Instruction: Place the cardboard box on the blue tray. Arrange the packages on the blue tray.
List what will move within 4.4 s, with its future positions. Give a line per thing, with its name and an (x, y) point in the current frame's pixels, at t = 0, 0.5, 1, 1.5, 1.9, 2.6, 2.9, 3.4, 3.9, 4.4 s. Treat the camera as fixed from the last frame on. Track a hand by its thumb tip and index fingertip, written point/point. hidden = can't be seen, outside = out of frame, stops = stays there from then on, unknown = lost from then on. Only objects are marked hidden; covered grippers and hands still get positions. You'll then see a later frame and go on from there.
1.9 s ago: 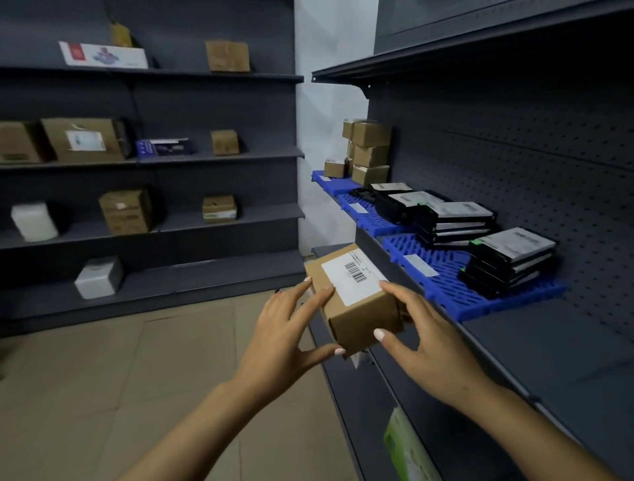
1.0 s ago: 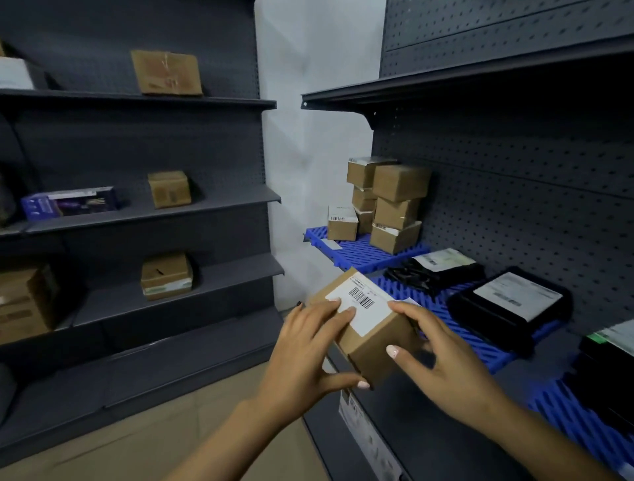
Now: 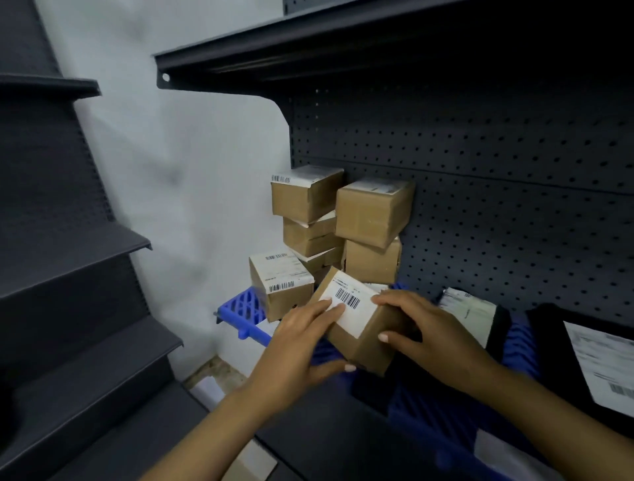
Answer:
left hand: (356, 367)/(350, 304) (341, 352)/(340, 293) (328, 352)/(334, 298) (327, 324)/(336, 285) (329, 315)/(340, 273) unknown
right hand: (378, 333)/(371, 302) (380, 335)/(361, 294) (352, 333)/(349, 305) (362, 341)/(349, 318) (371, 341)/(364, 302) unknown

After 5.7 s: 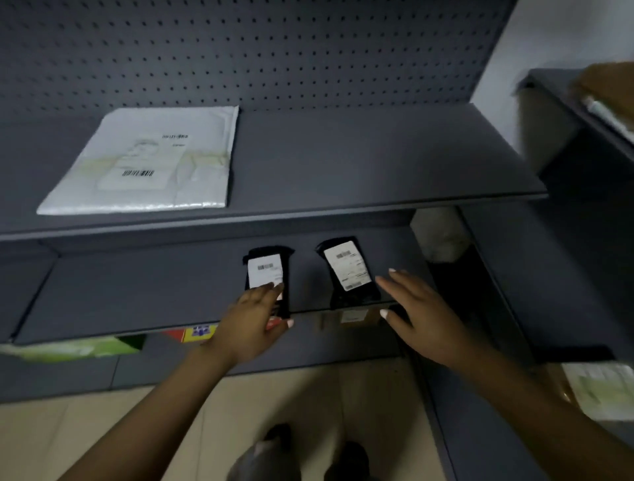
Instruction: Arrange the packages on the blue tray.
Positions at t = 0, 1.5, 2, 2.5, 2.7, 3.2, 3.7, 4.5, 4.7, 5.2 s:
black plastic mailer with white label: (266, 278) (239, 300) (55, 400) outside hidden hidden hidden hidden hidden outside
black plastic mailer with white label: (348, 268) (324, 272) (196, 314) outside outside hidden outside outside outside outside
left hand: (292, 321)/(281, 282) (253, 335)/(236, 299) (70, 467)/(16, 423) unknown
right hand: (382, 307)/(379, 273) (323, 316)/(320, 286) (218, 382)/(197, 323) outside unknown

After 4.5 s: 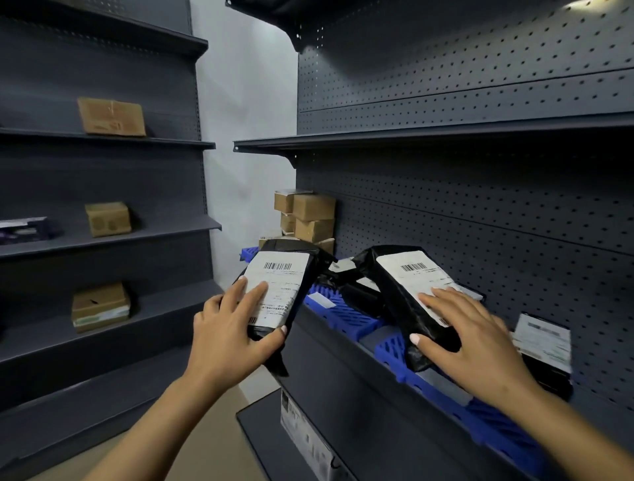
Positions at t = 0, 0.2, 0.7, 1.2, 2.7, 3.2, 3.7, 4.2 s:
black plastic mailer with white label: (277, 290) (277, 276) (300, 253) (340, 253) stops
black plastic mailer with white label: (416, 291) (398, 278) (387, 259) (396, 259) (384, 271) stops
left hand: (281, 327)/(264, 282) (269, 301)/(261, 264) (291, 264)/(287, 238) (329, 255)/(330, 237) (329, 247)/(346, 238) (368, 276)/(385, 249) (414, 325)/(424, 285) (419, 327)/(431, 294)
right hand: (412, 336)/(417, 292) (370, 304)/(385, 273) (356, 269)/(369, 250) (360, 259)/(376, 245) (337, 260)/(364, 249) (386, 296)/(414, 277) (425, 326)/(438, 294) (433, 330)/(440, 302)

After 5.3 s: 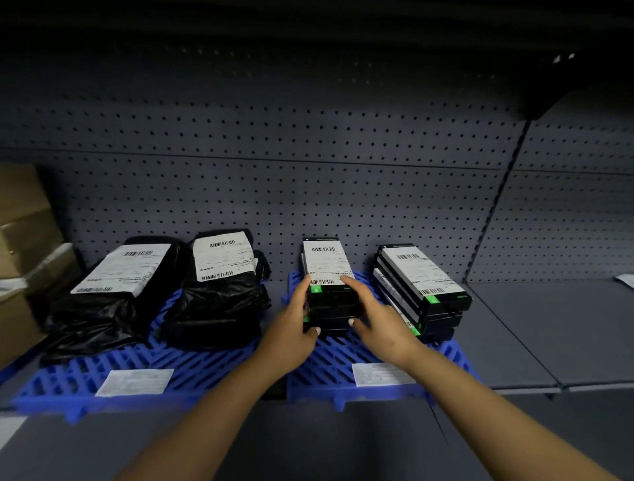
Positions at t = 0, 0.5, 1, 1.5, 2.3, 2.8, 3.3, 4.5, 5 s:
flat black box with white label and green sticker: (328, 266) (332, 269) (364, 242) (421, 263) stops
short stack of flat black labeled boxes: (331, 313) (331, 313) (331, 313) (331, 313) (332, 286) (330, 294) stops
left hand: (319, 327)/(314, 271) (326, 326)/(316, 272) (363, 306)/(365, 252) (431, 317)/(431, 269) (331, 332)/(320, 281) (324, 342)/(322, 289) (337, 355)/(337, 300) (302, 342)/(302, 307) (309, 331)/(313, 291)
right hand: (351, 318)/(342, 273) (354, 321)/(345, 278) (400, 278)/(390, 247) (463, 300)/(450, 271) (354, 322)/(345, 282) (345, 340)/(338, 298) (362, 334)/(358, 287) (365, 319)/(348, 279) (370, 318)/(359, 275)

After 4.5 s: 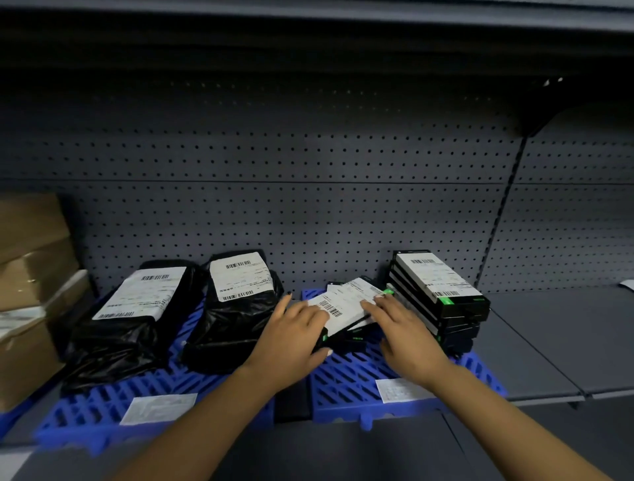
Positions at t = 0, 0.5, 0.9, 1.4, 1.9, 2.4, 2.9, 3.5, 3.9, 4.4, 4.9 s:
short stack of flat black labeled boxes: (345, 308) (348, 307) (348, 306) (344, 309) (344, 303) (353, 308) (351, 315) (359, 302) (356, 293) (354, 289) (349, 288)
left hand: (324, 359)/(322, 324) (330, 348)/(331, 308) (335, 346)/(338, 301) (346, 369)/(340, 330) (357, 374)/(341, 330) (362, 372)/(342, 327) (361, 364)/(335, 315) (342, 346)/(337, 300) (347, 336)/(334, 292) (342, 330)/(338, 290) (340, 324)/(340, 289)
right hand: (384, 334)/(365, 295) (389, 333)/(376, 290) (397, 354)/(378, 309) (382, 347)/(374, 301) (372, 339)/(374, 296) (375, 356)/(377, 307) (381, 367)/(374, 314) (378, 343)/(366, 304) (366, 329)/(359, 298) (364, 322)/(357, 295) (366, 332)/(357, 297)

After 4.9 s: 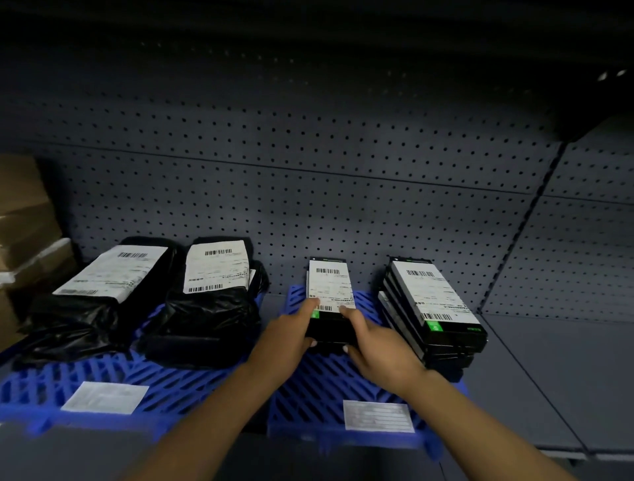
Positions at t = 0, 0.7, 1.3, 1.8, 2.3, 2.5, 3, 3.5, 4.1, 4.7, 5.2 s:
flat black box with white label and green sticker: (435, 295) (435, 295) (435, 295) (435, 295) (435, 290) (412, 271) (329, 269) (329, 276) stops
short stack of flat black labeled boxes: (330, 294) (326, 294) (329, 299) (336, 319) stops
left hand: (316, 332)/(322, 293) (308, 331)/(314, 290) (334, 331)/(326, 266) (434, 326)/(434, 271) (445, 341)/(440, 293) (414, 318)/(414, 279) (316, 313)/(326, 279) (311, 311)/(326, 281) (310, 312)/(323, 269) (432, 374)/(429, 306) (436, 368)/(416, 306)
right hand: (343, 344)/(340, 304) (341, 339)/(336, 299) (368, 332)/(350, 285) (482, 325)/(472, 282) (474, 337)/(457, 299) (451, 316)/(435, 279) (356, 306)/(340, 277) (346, 315)/(337, 285) (367, 317)/(362, 274) (478, 373)/(489, 317) (456, 367)/(453, 332)

